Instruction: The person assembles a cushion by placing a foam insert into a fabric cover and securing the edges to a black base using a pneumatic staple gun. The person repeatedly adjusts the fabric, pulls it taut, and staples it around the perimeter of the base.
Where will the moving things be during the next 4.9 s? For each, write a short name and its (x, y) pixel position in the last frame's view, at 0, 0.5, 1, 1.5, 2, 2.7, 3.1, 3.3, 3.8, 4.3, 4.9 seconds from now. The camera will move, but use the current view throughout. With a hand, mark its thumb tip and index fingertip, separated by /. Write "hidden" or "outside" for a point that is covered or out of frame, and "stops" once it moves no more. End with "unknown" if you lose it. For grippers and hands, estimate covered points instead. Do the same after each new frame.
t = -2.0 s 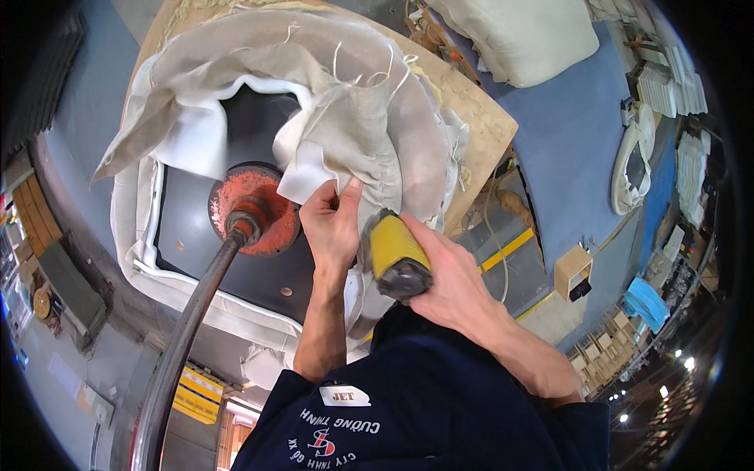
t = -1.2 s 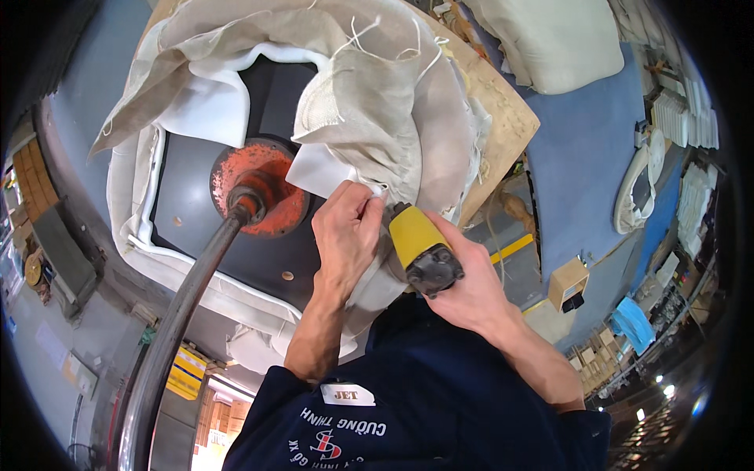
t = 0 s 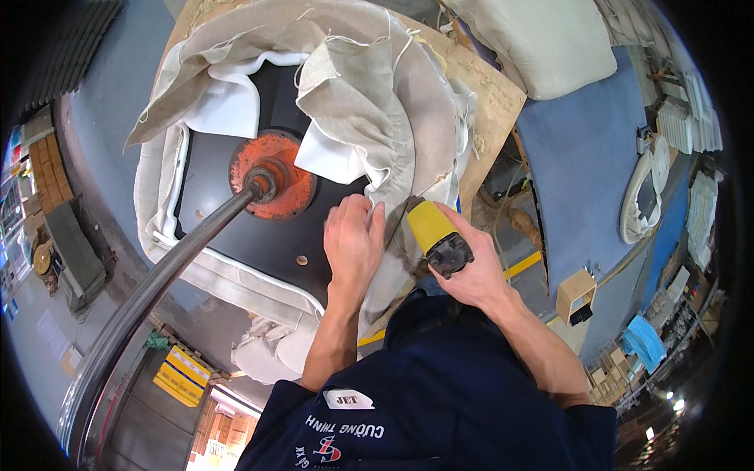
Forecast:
yellow pneumatic staple gun: (438, 238) (406, 233) (397, 237) (423, 444) outside (360, 431) (353, 443) (354, 442) (523, 427) (565, 243) (579, 202)
rounded beige seat cushion with black base: (283, 174) (283, 170) (287, 171) (302, 218) (300, 209) (298, 202) (294, 205) (296, 203) (285, 199) (260, 168) (253, 172)
padded white cushion mold on wooden turntable: (318, 151) (318, 151) (318, 151) (318, 151) (318, 151) (318, 151) (318, 151) (318, 151) (304, 161) (280, 165) (276, 163)
left hand: (381, 208)/(369, 213) (387, 195)/(378, 194) (388, 184)/(382, 180) (409, 259)/(404, 229) (420, 245)/(417, 208) (420, 242)/(406, 206) (418, 243)/(402, 210) (418, 243)/(404, 212) (394, 248)/(386, 213) (319, 295)/(303, 263) (309, 283)/(274, 278)
right hand: (431, 257)/(435, 204) (413, 259)/(411, 198) (406, 264)/(405, 209) (411, 209)/(420, 209) (411, 203)/(412, 196) (413, 226)/(412, 215) (406, 233)/(405, 222) (405, 244)/(404, 234) (472, 253)/(463, 212) (543, 234)/(557, 230) (545, 188)/(564, 187)

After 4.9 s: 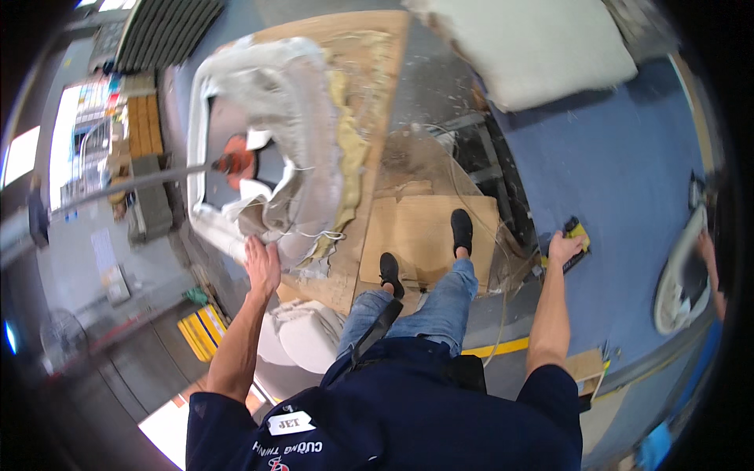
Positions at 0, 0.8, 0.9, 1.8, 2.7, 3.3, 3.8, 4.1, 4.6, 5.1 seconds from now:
yellow pneumatic staple gun: (574, 241) hidden hidden hidden (552, 261) stops
rounded beige seat cushion with black base: (253, 159) (266, 156) (266, 157) (262, 154) (243, 170) (233, 179) (145, 277) (247, 181) (231, 277) (296, 225)
padded white cushion mold on wooden turntable: (283, 159) (322, 133) (319, 131) (316, 131) (285, 114) stops
left hand: (270, 248)/(252, 239) (269, 228)/(248, 215) (266, 229)/(245, 215) (261, 224)/(243, 209) (276, 246)/(249, 229) (243, 236)/(245, 232) (136, 305)/(123, 289) (184, 241)/(189, 221) (190, 322)/(197, 293) (224, 221)/(226, 211)
right hand: (557, 230)/(583, 232) (367, 139)/(351, 108) (369, 148)/(355, 113) (361, 161)/(354, 125) (327, 213)/(319, 171) (300, 196)/(304, 190) (161, 236)/(156, 177) (382, 76)/(380, 59) (452, 223)/(391, 159) (378, 145)/(393, 125)

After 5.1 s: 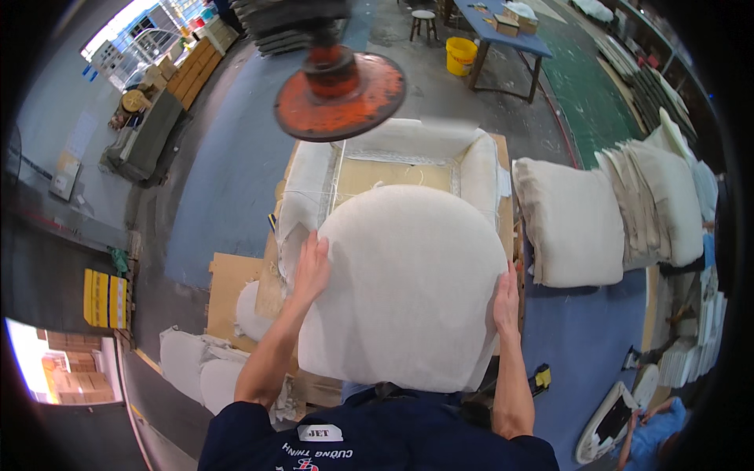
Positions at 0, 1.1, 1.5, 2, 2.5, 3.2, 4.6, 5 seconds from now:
rounded beige seat cushion with black base: (403, 288) (438, 276) (425, 272) (416, 276) (436, 271) (444, 283) (185, 350) (113, 394)
left hand: (323, 240)/(314, 230) (339, 270)/(322, 245) (317, 281)/(310, 265) (315, 281)/(307, 268) (312, 280)/(306, 271) (308, 234)/(321, 239) (210, 330)/(224, 322) (198, 384)/(205, 372)
right hand: (509, 268)/(505, 258) (476, 254)/(491, 234) (314, 269)/(310, 250) (402, 188)/(402, 187) (478, 215)/(485, 213) (509, 260)/(490, 264) (379, 250)/(386, 234) (133, 392)/(126, 375)

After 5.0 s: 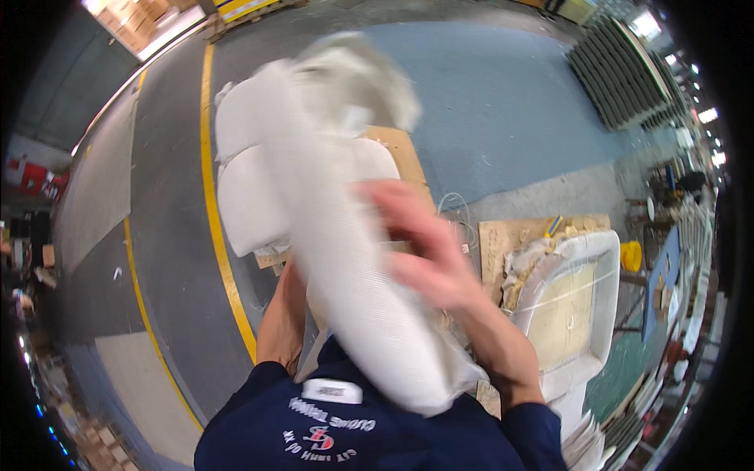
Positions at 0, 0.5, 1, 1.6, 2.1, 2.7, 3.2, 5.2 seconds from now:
rounded beige seat cushion with black base: (342, 230) (245, 239) (320, 240) (362, 186) stops
padded white cushion mold on wooden turntable: (562, 312) (562, 312) (562, 312) (562, 312) (535, 324) (533, 325) (532, 323) (467, 197)
left hand: (301, 203)/(320, 199) (261, 258)/(274, 255) (318, 267)/(328, 265) (325, 291)/(329, 291) (322, 274)/(327, 275) (317, 274)/(321, 276) (317, 280)/(321, 281) (297, 274)/(298, 268)
right hand: (391, 274)/(370, 199) (287, 311)/(266, 269) (334, 301)/(317, 266) (387, 260)/(380, 237) (472, 330)/(487, 317) (472, 344)/(493, 334) (466, 320)/(484, 308) (360, 203)/(368, 204)

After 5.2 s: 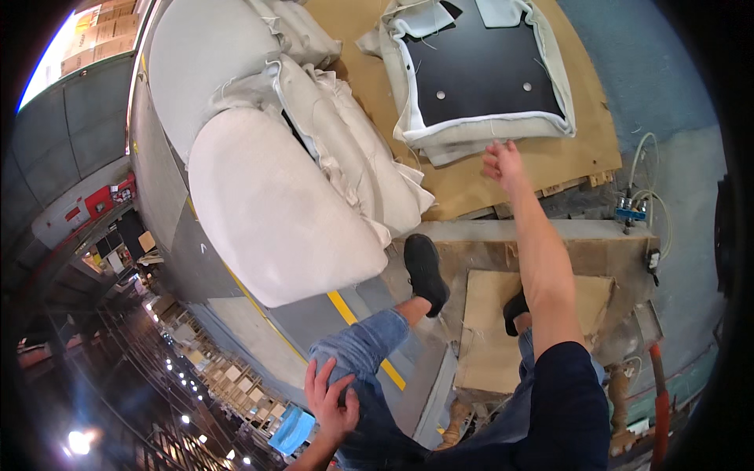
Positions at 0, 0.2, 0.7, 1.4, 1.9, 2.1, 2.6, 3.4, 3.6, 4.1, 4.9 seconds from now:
left hand: (349, 394)/(350, 382) (368, 396)/(369, 385) outside/(445, 470) unknown
right hand: (492, 142)/(507, 138) (497, 250)/(500, 232) outside/(566, 470) unknown

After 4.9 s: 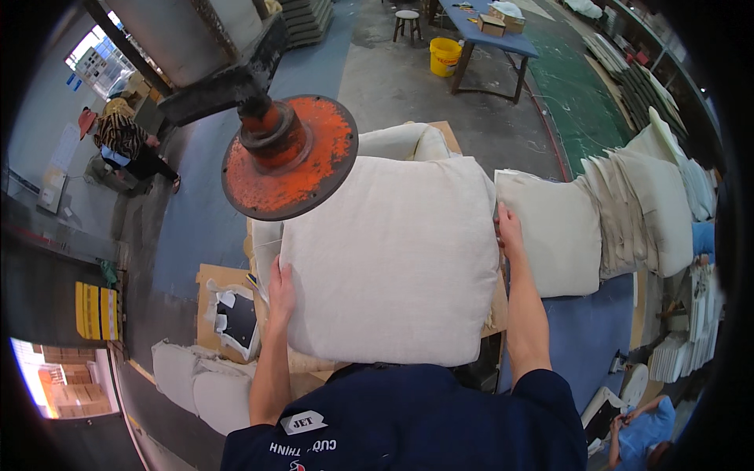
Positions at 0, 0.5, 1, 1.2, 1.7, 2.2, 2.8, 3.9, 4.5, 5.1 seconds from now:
loosely covered beige cushion with black base: (389, 259) (390, 264) (381, 258) (373, 260) (380, 255) (383, 258) (550, 245) (366, 255) (359, 248) (359, 251)
left hand: (286, 264)/(281, 255) (281, 261)/(287, 257) (297, 311)/(287, 295) (295, 310)/(285, 296) (301, 248)/(306, 250) (297, 228)/(312, 233) (427, 208)/(448, 203) (288, 227)/(278, 217) (290, 229)/(275, 217) (284, 207)/(269, 200)
right hand: (497, 206)/(494, 213) (512, 209)/(513, 210) (501, 279)/(507, 273) (500, 286)/(506, 279) (502, 300)/(498, 293) (509, 267)/(502, 272) (625, 359)/(618, 332) (462, 191)/(464, 180) (466, 193)/(469, 178) (459, 177)/(466, 166)

